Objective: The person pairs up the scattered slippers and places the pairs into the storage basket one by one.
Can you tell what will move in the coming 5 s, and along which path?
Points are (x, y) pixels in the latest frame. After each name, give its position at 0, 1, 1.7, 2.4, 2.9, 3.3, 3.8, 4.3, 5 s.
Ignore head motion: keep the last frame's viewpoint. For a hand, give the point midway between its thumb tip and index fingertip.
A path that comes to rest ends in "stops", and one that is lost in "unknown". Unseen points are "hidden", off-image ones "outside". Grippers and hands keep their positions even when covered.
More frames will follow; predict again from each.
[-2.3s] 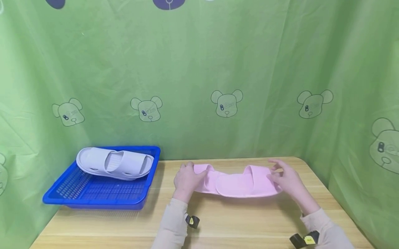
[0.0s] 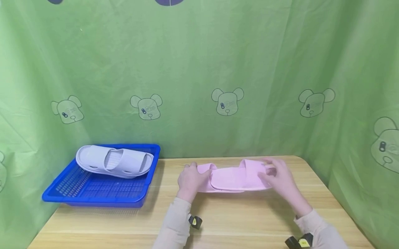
left hand: (213, 166) (215, 166) (216, 166) (217, 166) (218, 165) (218, 163) (218, 162) (218, 162) (221, 165)
right hand: (270, 166) (260, 172) (256, 173) (252, 176) (253, 174) (255, 173) (252, 176) stops

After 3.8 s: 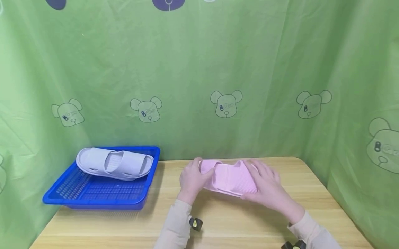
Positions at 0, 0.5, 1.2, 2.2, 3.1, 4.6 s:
left hand: (217, 163) (218, 163) (221, 166) (223, 166) (225, 167) (225, 174)

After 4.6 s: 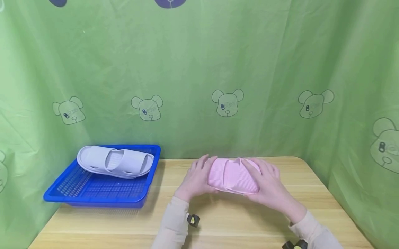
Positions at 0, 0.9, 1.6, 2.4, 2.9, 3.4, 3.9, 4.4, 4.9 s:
pink slipper: (219, 174) (220, 173) (222, 175) (213, 174) (203, 171) (193, 168) (183, 165) (170, 163) (158, 162)
pink slipper: (238, 176) (239, 175) (239, 177) (231, 178) (221, 173) (212, 169) (202, 165) (190, 163) (176, 160)
left hand: (226, 173) (227, 173) (229, 175) (221, 174) (211, 171) (201, 167) (191, 165) (179, 164) (165, 162)
right hand: (252, 176) (250, 177) (250, 178) (244, 181) (245, 180) (243, 180) (239, 183) (231, 191) (224, 197)

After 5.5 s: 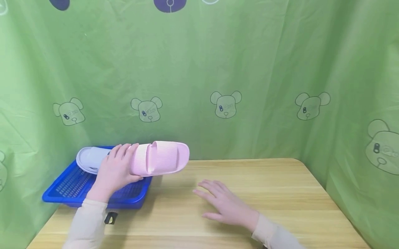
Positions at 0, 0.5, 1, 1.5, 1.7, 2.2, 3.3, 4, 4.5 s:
pink slipper: (143, 160) (132, 157) (121, 158) (112, 163) (110, 165) (105, 168) (101, 172) (101, 175) (103, 177)
pink slipper: (161, 158) (151, 155) (142, 156) (132, 161) (130, 162) (126, 164) (121, 171) (121, 176) (123, 180)
left hand: (150, 161) (139, 159) (129, 160) (121, 165) (118, 168) (114, 170) (108, 174) (108, 176) (110, 176)
right hand: (208, 202) (196, 204) (187, 204) unknown

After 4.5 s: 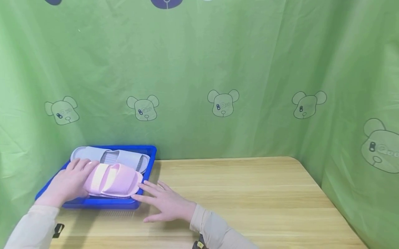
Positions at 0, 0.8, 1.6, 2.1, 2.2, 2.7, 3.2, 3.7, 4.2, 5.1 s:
pink slipper: (99, 178) (102, 180) (105, 180) (105, 181) (105, 180) (104, 182) (103, 183) (103, 185) (103, 185) (104, 189)
left hand: (106, 177) (108, 178) (119, 176) stops

